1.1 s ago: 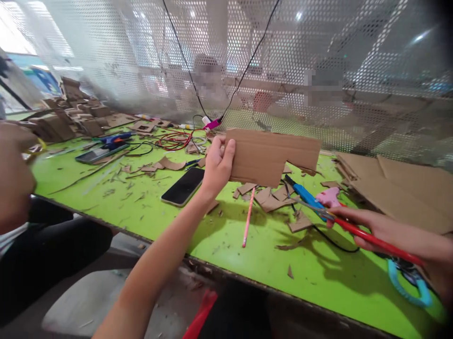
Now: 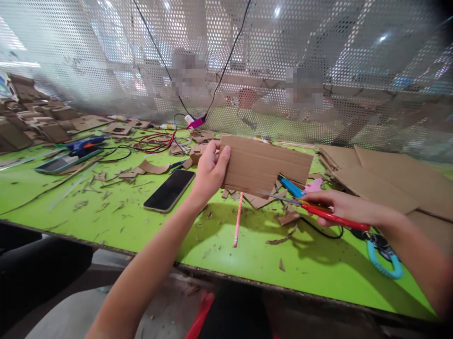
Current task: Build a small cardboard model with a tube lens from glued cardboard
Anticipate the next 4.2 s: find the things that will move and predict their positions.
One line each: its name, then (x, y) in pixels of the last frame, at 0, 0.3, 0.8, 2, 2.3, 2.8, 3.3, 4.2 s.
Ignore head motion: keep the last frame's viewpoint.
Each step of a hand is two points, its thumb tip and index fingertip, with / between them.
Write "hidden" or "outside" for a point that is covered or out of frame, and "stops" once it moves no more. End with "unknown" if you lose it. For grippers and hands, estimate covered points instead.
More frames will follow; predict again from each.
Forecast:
notched cardboard sheet: (262, 168) (261, 170) (263, 174) (248, 157) (251, 161) (265, 192) stops
red and yellow scissors: (310, 207) (307, 210) (306, 213) (307, 212) (323, 214) (326, 211) (305, 204) (313, 201)
narrow cardboard strip: hidden hidden hidden hidden (263, 199) (271, 192) (267, 189) (274, 208)
left hand: (230, 147)/(226, 153) (231, 148)/(227, 155) (235, 154)/(231, 159) (222, 147)/(219, 153) (231, 160)/(228, 154) (258, 177)/(257, 191) (268, 197)/(268, 192) (269, 211)/(271, 211)
right hand: (310, 224)/(299, 210) (305, 224)/(300, 220) (303, 226)/(298, 216) (298, 219)/(303, 216) (324, 228)/(323, 222) (318, 220)/(321, 216) (300, 204)/(300, 195) (281, 208)/(278, 208)

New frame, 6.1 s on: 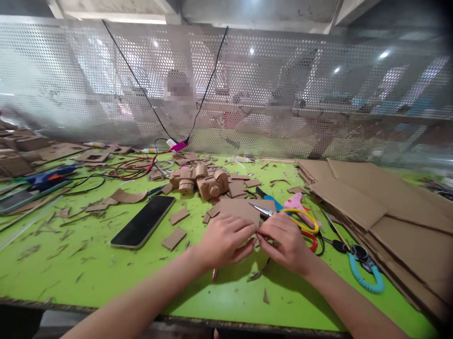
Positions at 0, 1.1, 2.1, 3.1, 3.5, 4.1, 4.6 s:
narrow cardboard strip: (256, 234) (252, 232) (250, 230) (244, 232) (250, 214) stops
left hand: (253, 239)/(256, 232) (250, 234)/(242, 236) (243, 231)/(239, 238) (241, 211)/(239, 215) (242, 217)/(236, 218) (245, 223)/(240, 225) (237, 217)/(238, 220)
right hand: (259, 236)/(258, 240) (257, 234)/(253, 234) (257, 233)/(248, 230) (247, 247)/(246, 237) (264, 219)/(268, 220) (265, 222)/(262, 222) (267, 221)/(264, 221)

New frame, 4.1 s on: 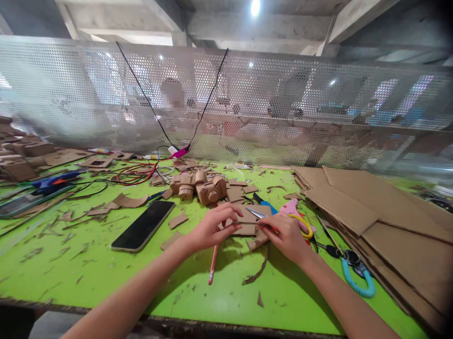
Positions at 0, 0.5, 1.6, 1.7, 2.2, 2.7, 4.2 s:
narrow cardboard strip: (247, 222) (247, 221) (248, 233) (249, 232) (249, 233) (251, 238) (253, 238)
left hand: (241, 225)/(236, 228) (233, 220)/(234, 223) (243, 236)/(243, 245) (245, 238)/(242, 249) (249, 238)/(242, 254) (252, 238)/(245, 258) (252, 245)/(246, 249)
right hand: (260, 225)/(257, 225) (262, 224)/(260, 225) (252, 234)/(252, 233) (253, 232)/(252, 225) (252, 227)/(253, 225) (250, 231)/(251, 236) (257, 238)/(256, 243)

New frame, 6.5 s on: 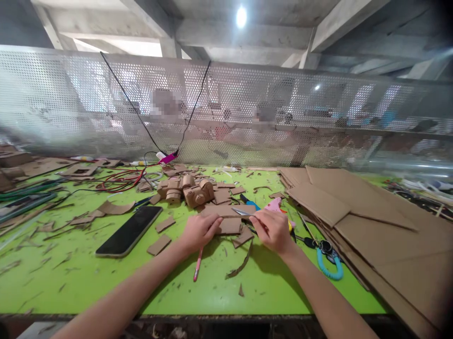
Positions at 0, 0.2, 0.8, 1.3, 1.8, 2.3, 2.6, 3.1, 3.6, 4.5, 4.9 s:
narrow cardboard strip: (235, 210) (232, 208) (231, 206) (224, 199) (227, 195) (229, 196) (230, 202) stops
pink glue gun: (275, 204) (275, 204) (275, 208) (269, 206) (252, 225) (253, 224) (252, 225) (259, 218) (260, 217) (270, 208) (275, 204)
left hand: (221, 220)/(215, 230) (221, 217)/(218, 229) (222, 216)/(221, 230) (218, 212)/(220, 222) (221, 211)/(224, 221) (222, 213)/(225, 223) (220, 214)/(224, 225) (221, 212)/(226, 222) (221, 213)/(226, 221) (222, 215)/(227, 224) (223, 215)/(228, 225)
right hand: (252, 219)/(252, 224) (260, 206)/(259, 210) (275, 215)/(279, 214) (260, 210)/(262, 209) (245, 226)/(252, 233) (250, 222)/(256, 230) (255, 218)/(257, 226) (256, 220)/(265, 229) (256, 220)/(267, 229) (268, 212)/(275, 221) (272, 209)/(279, 218)

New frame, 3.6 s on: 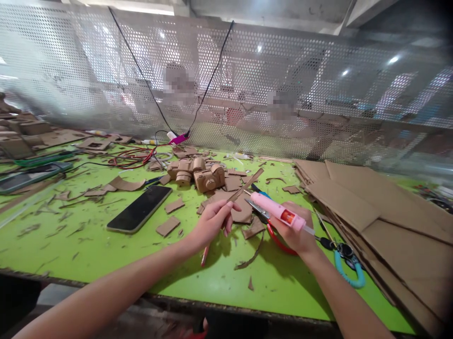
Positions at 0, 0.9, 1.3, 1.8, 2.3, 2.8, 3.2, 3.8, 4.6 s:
pink glue gun: (277, 211) (291, 203) (296, 199) (293, 197) (293, 209) (292, 207) (293, 206) (290, 204) (308, 204)
right hand: (273, 214)/(285, 225) (286, 207)/(295, 217) (291, 204)/(299, 215) (286, 199)/(286, 198) (282, 206)/(288, 220) (285, 207)/(293, 220) (286, 207)/(293, 219) (286, 205)/(291, 216) (285, 204)/(288, 208)

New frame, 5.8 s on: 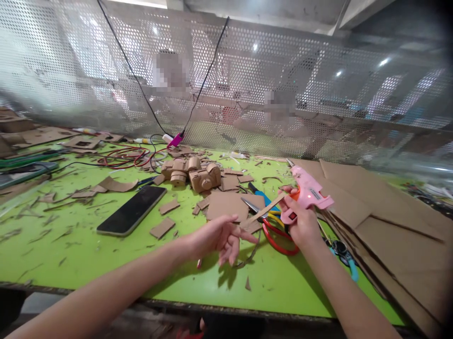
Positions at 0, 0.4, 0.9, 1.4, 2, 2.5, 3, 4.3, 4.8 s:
narrow cardboard strip: (264, 210) (256, 242) (253, 247) (240, 214) (230, 196) stops
pink glue gun: (307, 191) (290, 196) (287, 197) (294, 195) (275, 217) (271, 218) (271, 220) (281, 210) hidden
left hand: (240, 217)/(253, 246) (246, 228)/(247, 240) (248, 252)/(251, 252) (240, 223)/(243, 220) (231, 205)/(231, 206) stops
right hand: (283, 196)/(289, 189) (272, 210)/(276, 199) (270, 215)/(269, 203) (282, 201)/(277, 204) (267, 224)/(276, 229) (267, 227)/(277, 231) (268, 229)/(279, 232) (276, 223)/(267, 216) unknown

